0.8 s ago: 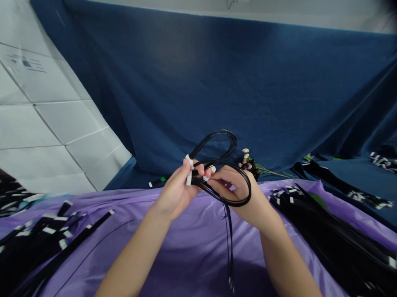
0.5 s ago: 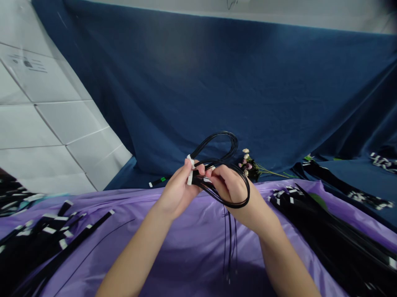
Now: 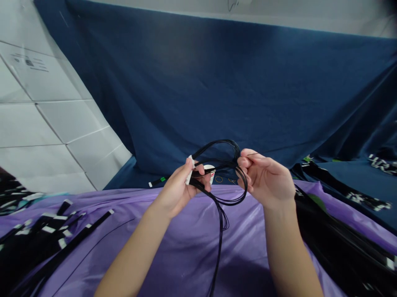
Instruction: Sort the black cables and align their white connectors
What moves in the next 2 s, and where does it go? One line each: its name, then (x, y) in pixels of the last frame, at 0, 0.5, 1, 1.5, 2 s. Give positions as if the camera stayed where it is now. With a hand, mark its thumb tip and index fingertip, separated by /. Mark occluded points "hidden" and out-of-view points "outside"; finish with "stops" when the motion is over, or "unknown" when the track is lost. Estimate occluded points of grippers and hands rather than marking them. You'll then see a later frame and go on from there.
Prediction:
left hand: (192, 156)/(202, 172) (193, 157)/(202, 173) (205, 167)/(212, 187) (206, 170)/(216, 187) (211, 178)/(221, 189)
right hand: (252, 158)/(243, 156) (289, 140)/(273, 139) (235, 174)/(234, 178) (237, 176)/(236, 182) (233, 173)/(236, 182)

